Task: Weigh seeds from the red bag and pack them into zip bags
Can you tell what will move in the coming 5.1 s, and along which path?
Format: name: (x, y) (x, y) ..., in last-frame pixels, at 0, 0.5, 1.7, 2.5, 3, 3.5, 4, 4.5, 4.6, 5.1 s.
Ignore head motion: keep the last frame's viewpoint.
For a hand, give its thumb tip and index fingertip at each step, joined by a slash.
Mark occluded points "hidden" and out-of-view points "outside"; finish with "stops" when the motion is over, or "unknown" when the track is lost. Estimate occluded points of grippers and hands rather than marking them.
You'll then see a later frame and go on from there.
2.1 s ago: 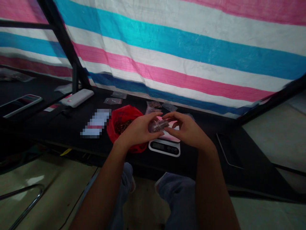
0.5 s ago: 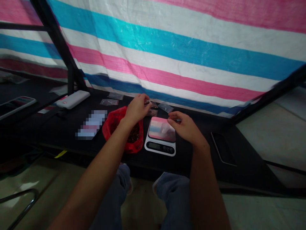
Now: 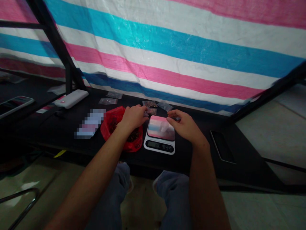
left hand: (148, 117)/(147, 111) (128, 131)/(133, 127) (124, 132)/(131, 127) (126, 130)/(131, 127) (128, 128)/(131, 127) (130, 134)/(135, 125) (131, 132)/(136, 129) (127, 129)/(132, 128) (127, 128)/(132, 128) (128, 126)/(133, 125)
right hand: (168, 118)/(166, 115) (139, 132)/(134, 131) (137, 129)/(132, 131) (133, 130)/(131, 131) (134, 129)/(131, 131) (145, 119)/(140, 120) (164, 121)/(162, 120) (163, 123)/(161, 121) (163, 123)/(161, 121) (163, 116)/(160, 117)

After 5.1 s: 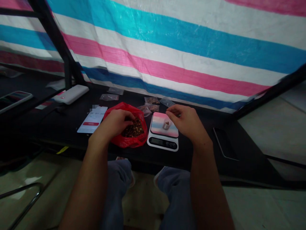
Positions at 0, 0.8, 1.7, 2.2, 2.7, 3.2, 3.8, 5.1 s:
left hand: (131, 123)/(135, 122) (126, 123)/(131, 123) (130, 124)/(135, 122) (135, 123)/(139, 122) (139, 122)/(143, 121) (161, 120)/(166, 121) (171, 122)/(177, 121) (157, 117)/(160, 117)
right hand: (167, 113)/(164, 114) (135, 124)/(131, 127) (153, 116)/(148, 115) (167, 118)/(164, 117) (167, 120)/(164, 119) (172, 115)/(167, 111) (178, 115)/(172, 111) (173, 119)/(168, 124)

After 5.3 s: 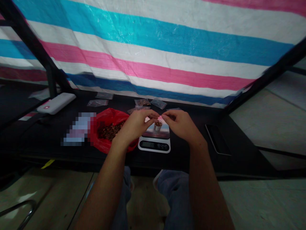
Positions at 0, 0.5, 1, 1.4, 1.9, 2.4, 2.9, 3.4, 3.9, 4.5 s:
left hand: (157, 119)/(161, 119) (125, 134)/(131, 131) (119, 131)/(126, 132) (117, 131)/(124, 131) (116, 130)/(122, 129) (118, 130)/(124, 127) (126, 127)/(131, 125) (150, 122)/(153, 119) (160, 123)/(165, 120) (148, 117)/(153, 115)
right hand: (164, 116)/(160, 120) (148, 119)/(142, 120) (126, 135)/(124, 132) (126, 130)/(122, 132) (122, 129)/(118, 130) (137, 120)/(134, 120) (157, 123)/(155, 120) (163, 115)/(158, 113) (165, 113)/(161, 113) (166, 116)/(162, 115)

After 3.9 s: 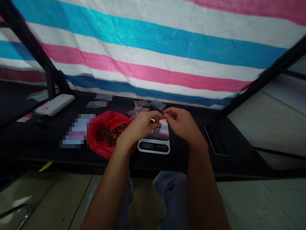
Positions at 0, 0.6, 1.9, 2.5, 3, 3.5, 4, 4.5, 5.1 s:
left hand: (159, 124)/(164, 122) (147, 118)/(152, 117) (148, 121)/(151, 123) (156, 123)/(160, 125) (131, 129)/(136, 130) (125, 134)/(130, 134) (124, 130)/(130, 130) (126, 129)/(131, 130) (127, 129)/(131, 130)
right hand: (165, 115)/(160, 115) (165, 117)/(161, 117) (154, 116)/(153, 118) (159, 121)/(158, 124) (164, 114)/(162, 117) (161, 133)/(158, 135) (158, 136)/(155, 137) (158, 122)/(155, 126) (163, 119)/(158, 120)

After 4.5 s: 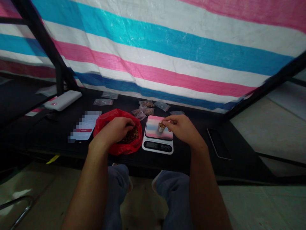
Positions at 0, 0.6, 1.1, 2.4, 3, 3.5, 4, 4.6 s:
left hand: (131, 127)/(136, 128) (132, 127)/(136, 129) (144, 121)/(147, 122) (161, 120)/(163, 121) (163, 120)/(165, 121) (147, 116)/(155, 112) (138, 119)/(146, 114) (133, 112)/(136, 110)
right hand: (163, 123)/(160, 126) (168, 120)/(164, 120) stops

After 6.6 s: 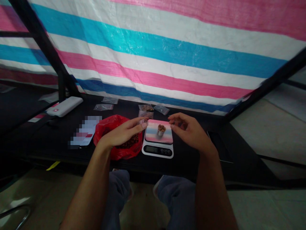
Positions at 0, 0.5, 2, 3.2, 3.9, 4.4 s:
small clear plastic cup: (161, 131) (161, 131) (157, 120) hidden hidden hidden
small clear zip bag: (143, 123) (149, 129) (150, 126) (150, 125) (154, 125) (153, 125)
left hand: (149, 124)/(152, 119) (154, 135)/(154, 123) (157, 127)/(156, 113) (157, 123)/(154, 110) (153, 118)/(154, 120) (154, 116)/(152, 118)
right hand: (169, 125)/(166, 120) (164, 134)/(162, 129) (154, 119)/(147, 110) (159, 123)/(160, 125) (162, 119)/(163, 122) (158, 119)/(159, 122)

